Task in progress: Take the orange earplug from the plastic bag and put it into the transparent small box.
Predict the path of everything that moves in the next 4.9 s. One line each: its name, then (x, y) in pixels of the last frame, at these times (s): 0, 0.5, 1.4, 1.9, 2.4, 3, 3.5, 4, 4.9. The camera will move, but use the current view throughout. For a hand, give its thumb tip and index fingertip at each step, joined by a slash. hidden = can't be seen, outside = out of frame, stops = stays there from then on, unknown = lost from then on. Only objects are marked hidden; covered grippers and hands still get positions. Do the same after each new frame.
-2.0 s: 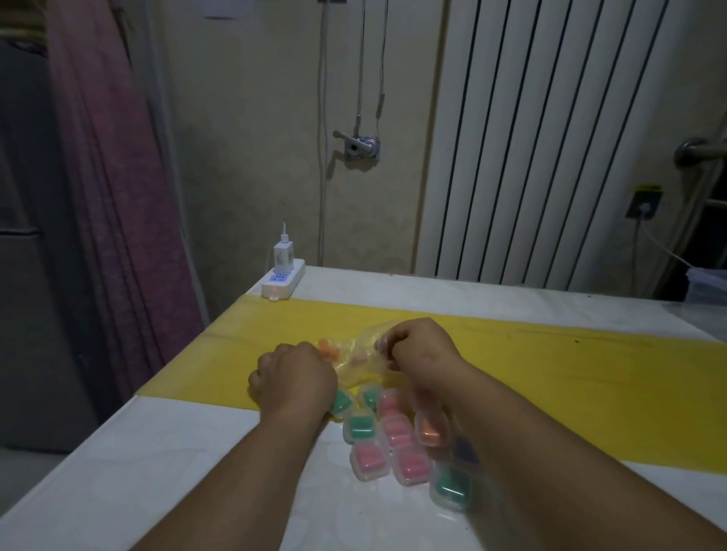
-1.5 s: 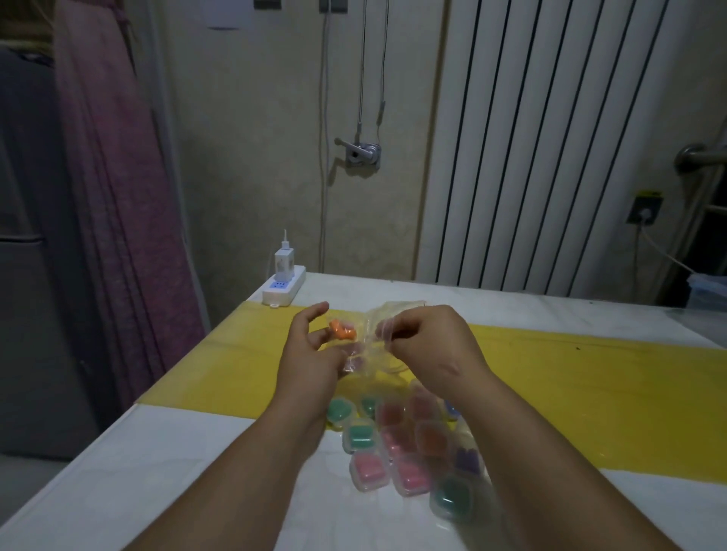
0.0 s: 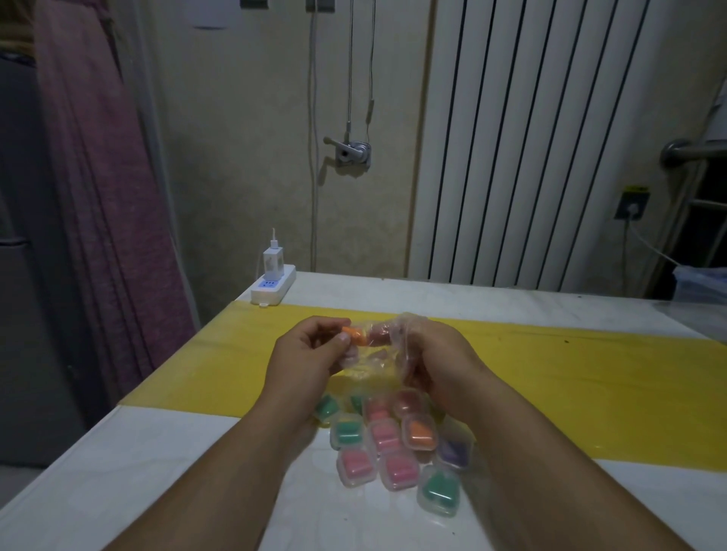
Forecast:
clear plastic zip bag: (377, 348) (382, 347) (380, 345) (379, 349) (373, 356) (375, 352) (384, 342) (360, 352) (395, 358)
orange earplugs: (354, 335) (361, 338) hidden hidden hidden hidden hidden (403, 329) (430, 368)
left hand: (347, 337)/(351, 323) (356, 341)/(359, 330) (355, 347)/(357, 353) (356, 343)/(358, 344) (344, 340)/(345, 339) (365, 359)/(355, 318) (365, 356)/(365, 328) (313, 353)/(329, 336) (420, 372)/(426, 366)
right hand: (401, 359)/(375, 351) (365, 345)/(361, 346) (362, 340)/(360, 335) (364, 348)/(361, 343) (387, 364)/(374, 366) (379, 353)/(379, 351) (385, 337)/(373, 340) (411, 316)/(404, 314) (433, 373)/(428, 364)

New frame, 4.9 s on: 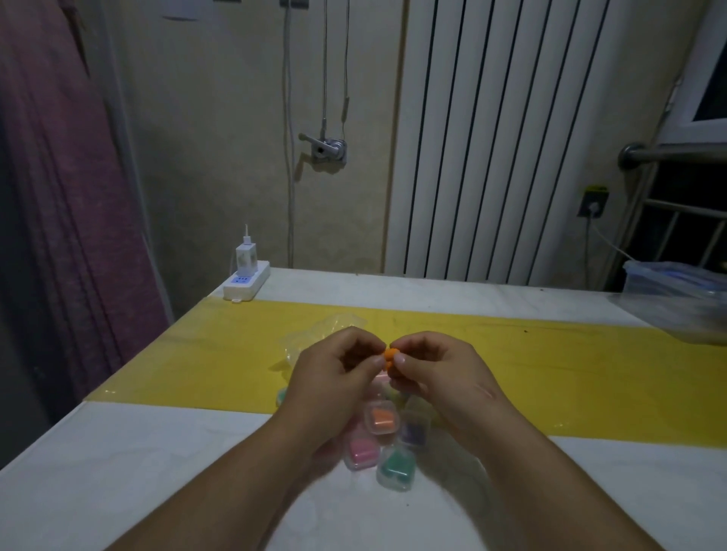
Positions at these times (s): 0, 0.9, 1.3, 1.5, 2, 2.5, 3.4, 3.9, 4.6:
orange earplugs: (391, 356) (431, 353) (445, 350) (448, 344) (399, 363) (390, 372) (401, 365) (391, 375) (388, 377)
small transparent box: (418, 408) (418, 408) (401, 389) (392, 380) (370, 355) stops
left hand: (381, 360)/(385, 353) (393, 363)/(396, 363) (444, 400)/(411, 382) (438, 376)/(417, 360) (372, 368)/(370, 345) (384, 359)/(369, 358) (383, 371)/(378, 340) (383, 375)/(369, 345) (386, 355)/(367, 353)
right hand: (393, 361)/(389, 352) (436, 352)/(437, 349) (449, 345)/(451, 347) (452, 341)/(455, 344) (400, 357)/(396, 353) (391, 358)/(386, 367) (404, 353)/(397, 361) (387, 357)/(381, 365) (387, 365)/(381, 374)

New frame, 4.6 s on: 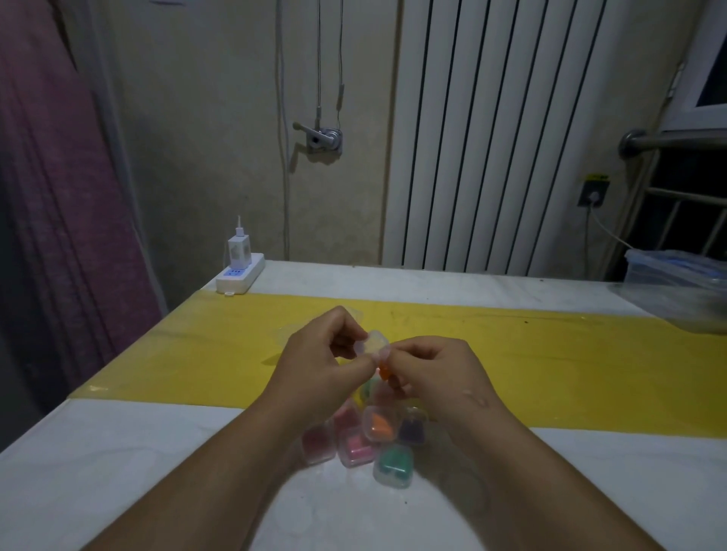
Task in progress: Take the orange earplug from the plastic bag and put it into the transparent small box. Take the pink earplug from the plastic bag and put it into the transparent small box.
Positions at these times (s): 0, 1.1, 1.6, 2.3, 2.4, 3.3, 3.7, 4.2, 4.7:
clear plastic zip bag: (350, 315) (350, 315) (350, 315) (350, 315) (350, 315) (350, 315) (350, 315) (321, 336) (317, 310)
orange earplugs: (385, 370) (380, 339) (375, 344) (394, 341) (392, 343) (414, 341) (413, 396) hidden hidden
pale pink earplugs: (309, 350) (309, 350) (309, 350) (309, 350) (309, 350) (309, 350) (309, 350) (309, 350) (299, 327)
small transparent box: (371, 347) (347, 349) (351, 348) (376, 334) (380, 337) (415, 341) (413, 397) hidden hidden
left hand: (383, 347)/(363, 345) (374, 366)/(374, 329) (379, 367)/(374, 331) (362, 327)/(365, 309) (355, 336)/(376, 319) (335, 328)/(341, 309) (311, 342)/(307, 303) (269, 323)/(255, 314) (284, 322)/(288, 316)
right hand: (384, 357)/(377, 366) (386, 343)/(384, 340) (381, 340)/(378, 330) (399, 330)/(403, 328) (398, 332)/(402, 328) (415, 333)/(417, 331) (408, 386)/(424, 393) (398, 357)/(398, 372) (393, 344)/(384, 336)

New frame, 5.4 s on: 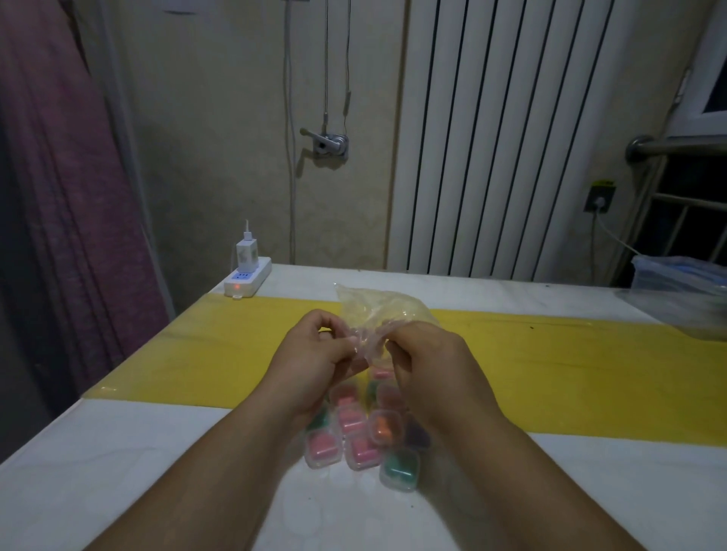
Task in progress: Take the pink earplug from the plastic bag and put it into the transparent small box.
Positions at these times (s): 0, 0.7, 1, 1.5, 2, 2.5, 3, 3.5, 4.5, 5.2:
clear plastic zip bag: (378, 317) (349, 318) (326, 333) (329, 337) (348, 342) stops
pale pink earplugs: (366, 343) (399, 336) (417, 340) (414, 346) (429, 351) (447, 348) (453, 346) (413, 355) hidden hidden
small transparent box: hidden hidden hidden hidden hidden (472, 444) (478, 446) (390, 340) (372, 349) (375, 352)
left hand: (357, 343)/(351, 335) (332, 327)/(315, 323) (306, 334)/(292, 323) (303, 338)/(295, 329) (307, 342)/(296, 325) (427, 378)/(428, 369) (488, 445)/(489, 417) (400, 337)/(412, 327) (380, 363)/(369, 340) (385, 362)/(374, 344)
right hand: (395, 348)/(371, 347) (393, 336)/(394, 327) (416, 339)/(420, 342) (411, 343)/(415, 342) (425, 341)/(430, 339) (447, 345)/(452, 342) (451, 341)/(456, 341) (420, 353)/(412, 348) (405, 357)/(388, 357) (381, 356)/(378, 369)

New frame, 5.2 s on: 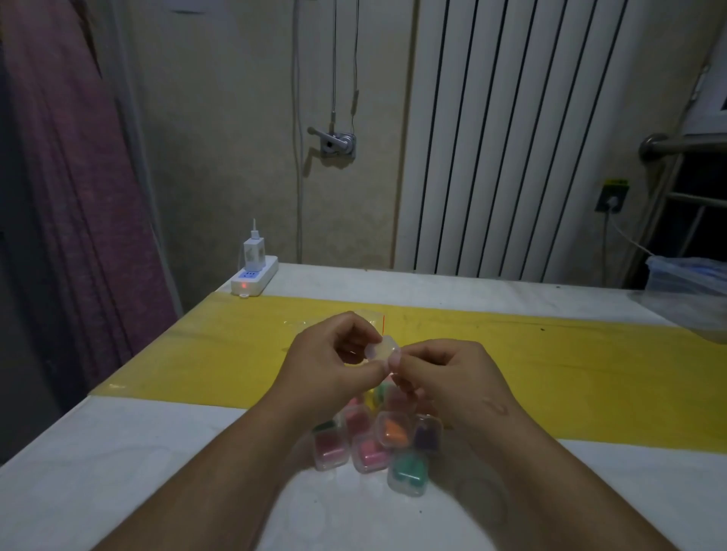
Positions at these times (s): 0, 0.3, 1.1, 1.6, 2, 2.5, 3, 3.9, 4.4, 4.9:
pale pink earplugs: hidden hidden (404, 363) (392, 353) (386, 351) (389, 356) (389, 358) (392, 346) (433, 342) (452, 404)
small transparent box: (383, 352) (388, 360) (366, 356) (365, 353) (365, 350) (369, 353) (372, 353) (392, 346) (435, 342) (453, 404)
left hand: (393, 363)/(381, 344) (402, 359)/(395, 323) (388, 377)/(391, 340) (388, 372)/(384, 336) (392, 373)/(383, 337) (391, 379)/(386, 343) (390, 382)/(387, 333) (391, 360)/(393, 324) (371, 339)/(374, 319) (329, 347)/(340, 320)
right hand: (389, 357)/(385, 370) (397, 361)/(396, 376) (405, 344)/(400, 359) (396, 350)/(398, 347) (391, 347)/(386, 340) (387, 344)/(409, 334) (385, 347)/(398, 344) (418, 337)/(400, 339) (434, 333)/(437, 336) (456, 394)/(456, 396)

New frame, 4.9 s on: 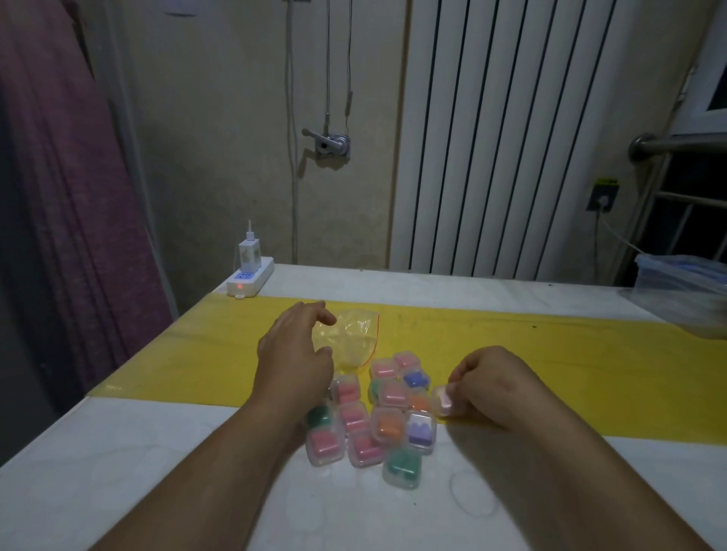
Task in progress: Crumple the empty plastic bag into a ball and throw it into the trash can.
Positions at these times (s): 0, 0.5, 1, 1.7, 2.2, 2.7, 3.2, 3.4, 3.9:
clear plastic zip bag: (349, 337) (349, 337) (377, 310) (384, 322) (386, 330) (379, 327) (378, 340) (360, 340) (313, 310)
left hand: (325, 346)/(335, 319) (323, 353)/(340, 341) (343, 332)/(356, 294) (360, 341)/(371, 323) (389, 344)/(380, 334) (374, 335)/(365, 327) (383, 357)/(387, 335) (366, 342)/(366, 328) (335, 315)/(329, 304)
right hand: (449, 390)/(450, 393) (414, 353)/(407, 358) (382, 362)/(393, 284) (405, 352)/(397, 307) (391, 340)/(389, 336) (376, 339)/(378, 314) (384, 344)/(388, 339) (399, 351)/(387, 326) (387, 300)/(373, 281)

